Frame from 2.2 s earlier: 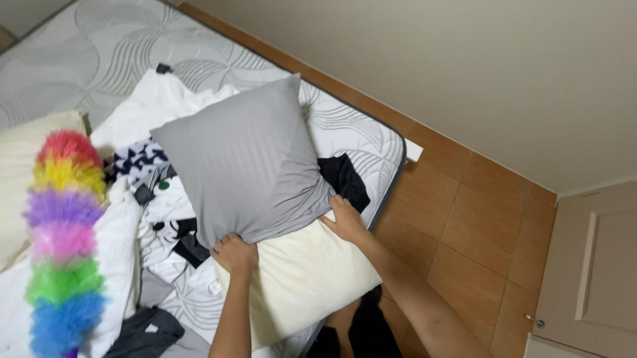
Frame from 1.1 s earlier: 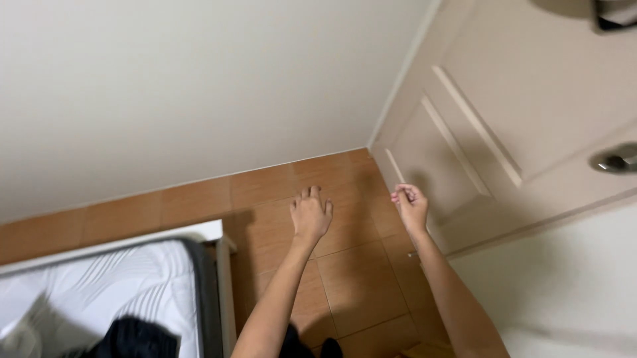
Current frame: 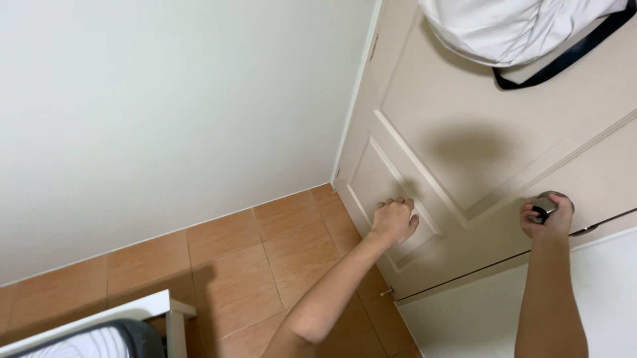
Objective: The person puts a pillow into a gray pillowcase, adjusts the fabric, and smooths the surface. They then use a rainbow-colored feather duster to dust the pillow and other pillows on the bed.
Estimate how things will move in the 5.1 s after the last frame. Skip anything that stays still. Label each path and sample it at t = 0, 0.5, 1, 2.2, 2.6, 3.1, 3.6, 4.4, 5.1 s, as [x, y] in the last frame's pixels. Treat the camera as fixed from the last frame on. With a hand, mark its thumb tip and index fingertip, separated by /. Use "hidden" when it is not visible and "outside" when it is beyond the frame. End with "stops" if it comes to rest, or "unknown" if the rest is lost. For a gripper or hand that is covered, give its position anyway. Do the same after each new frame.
beige paneled door: [478, 139] [451, 168] [390, 181] [390, 181] [390, 181] [390, 181] [390, 181] hidden hidden
left hand: [415, 218]/[407, 211] [371, 232]/[363, 224] [267, 274]/[258, 268] outside outside outside outside outside outside
right hand: [553, 193]/[542, 197] [563, 205]/[542, 200] unknown

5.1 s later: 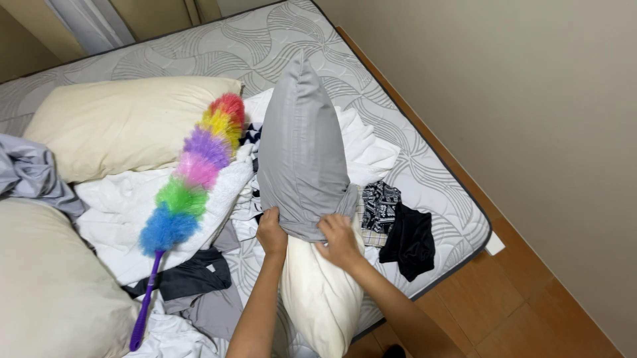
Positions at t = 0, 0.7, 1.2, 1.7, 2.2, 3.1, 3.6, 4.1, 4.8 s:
gray pillowcase: [303, 154] [275, 155] [280, 142] [316, 134] [320, 146] [336, 126] [334, 145] [330, 145] [354, 165]
cream pillow: [318, 278] [291, 272] [287, 267] [326, 242] [335, 253] [337, 252] [332, 267] [325, 266] [348, 272]
left hand: [275, 218]/[278, 210] [246, 236]/[245, 230] [261, 239]/[239, 216] [313, 212]/[306, 191] [302, 235]/[299, 223] [302, 207]/[288, 198] [317, 219]/[306, 200] [308, 206]/[303, 192] [362, 214]/[363, 203]
right hand: [324, 237]/[323, 227] [333, 197]/[344, 173] [316, 189]/[317, 189] [331, 212]/[329, 202] [374, 192]/[383, 175] [354, 190]/[351, 173] [359, 209]/[358, 193] [361, 235]/[361, 218] [395, 249]/[395, 236]

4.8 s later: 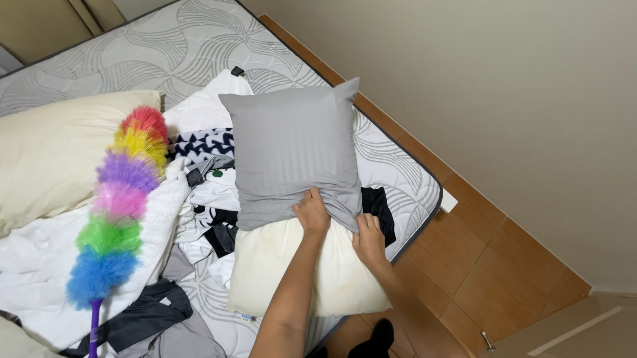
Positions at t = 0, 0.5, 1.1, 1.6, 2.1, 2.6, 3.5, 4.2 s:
gray pillowcase: [296, 157] [304, 157] [308, 151] [275, 133] [269, 155] [294, 137] [286, 186] [286, 186]
cream pillow: [314, 266] [309, 264] [322, 265] [323, 253] [309, 264] [335, 254] [296, 284] [296, 284]
left hand: [318, 204]/[316, 193] [246, 214]/[239, 208] [294, 205]/[289, 200] [338, 178]/[335, 174] [268, 222]/[254, 222] [324, 209]/[309, 194] [433, 218]/[422, 217] [557, 209]/[549, 202]
right hand: [356, 232]/[353, 219] [325, 226]/[323, 212] [300, 208]/[300, 194] [344, 166]/[339, 164] [329, 202]/[329, 198] [351, 204]/[352, 189] [444, 207]/[441, 204] [536, 199]/[532, 196]

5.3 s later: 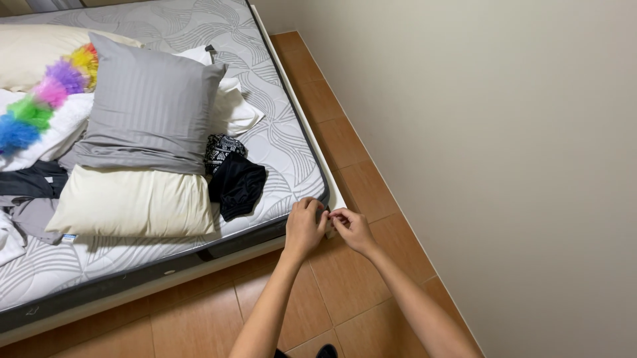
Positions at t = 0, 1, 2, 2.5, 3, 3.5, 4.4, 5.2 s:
gray pillowcase: [152, 109] [152, 109] [155, 119] [131, 76] [72, 56] [82, 57] [61, 70] [63, 62]
cream pillow: [139, 201] [139, 201] [168, 219] [149, 177] [106, 184] [93, 188] [83, 196] [104, 172]
left hand: [325, 213]/[320, 208] [114, 212]/[107, 206] [132, 189]/[98, 168] [88, 139]/[83, 140] [50, 125]/[47, 112] [67, 127]/[47, 119] [10, 146]/[1, 141] [3, 117]/outside
right hand: [333, 219]/[330, 217] [148, 200]/[147, 199] [198, 167]/[218, 157] [153, 95]/[157, 89] [58, 124]/[55, 110] [56, 121]/[61, 118] [104, 141]/[105, 129] [130, 94]/[124, 99]

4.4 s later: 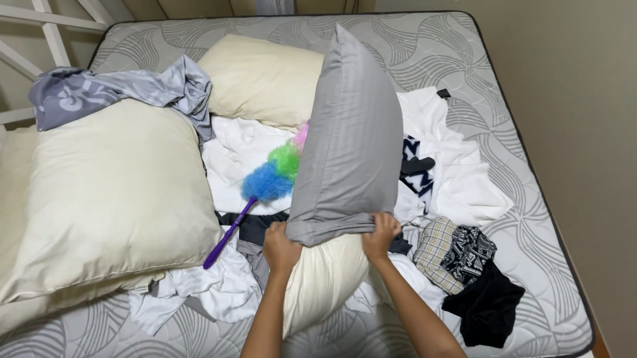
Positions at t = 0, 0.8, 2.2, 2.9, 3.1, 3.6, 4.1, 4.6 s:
gray pillowcase: [348, 144] [359, 138] [372, 180] [406, 133] [420, 148] [418, 146] [391, 147] [387, 153]
cream pillow: [320, 273] [357, 258] [369, 294] [430, 276] [411, 289] [415, 300] [386, 275] [367, 283]
left hand: [297, 233]/[289, 224] [300, 202]/[290, 200] [347, 275]/[343, 268] [392, 252]/[387, 225] [378, 259]/[370, 225] [395, 237]/[370, 212] [357, 235]/[340, 225] [338, 214]/[342, 210]
right hand: [365, 228]/[371, 215] [426, 195]/[411, 193] [421, 260]/[429, 249] [444, 217]/[435, 210] [415, 234]/[407, 217] [398, 254]/[398, 244] [402, 223]/[403, 213] [361, 255]/[369, 242]

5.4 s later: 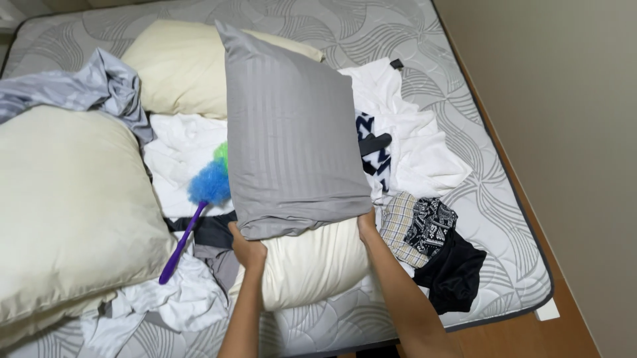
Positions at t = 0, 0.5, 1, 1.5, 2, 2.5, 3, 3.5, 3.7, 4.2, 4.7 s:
gray pillowcase: [296, 139] [403, 102] [409, 140] [407, 138] [408, 131] [408, 119] [411, 109] [408, 117] [411, 119] [412, 106] [409, 110]
cream pillow: [309, 261] [386, 221] [379, 241] [372, 238] [387, 219] [399, 200] [415, 181] [430, 194] [421, 199] [406, 187] [389, 192]
left hand: [255, 223]/[244, 222] [332, 181]/[327, 169] [333, 201]/[335, 193] [326, 179]/[316, 167] [308, 188]/[307, 195] [312, 174]/[320, 172] [329, 159]/[324, 149] [422, 190]/[411, 157] [427, 220]/[408, 159] [404, 173]/[391, 155] [402, 163]/[389, 152]
right hand: [362, 196]/[356, 192] [441, 170]/[439, 164] [426, 224]/[433, 212] [429, 225]/[428, 218] [441, 201]/[441, 194] [501, 188]/[503, 180] [466, 153]/[469, 149] [460, 144]/[471, 135] [450, 146]/[457, 139] [452, 163]/[457, 153] [430, 177]/[435, 172]

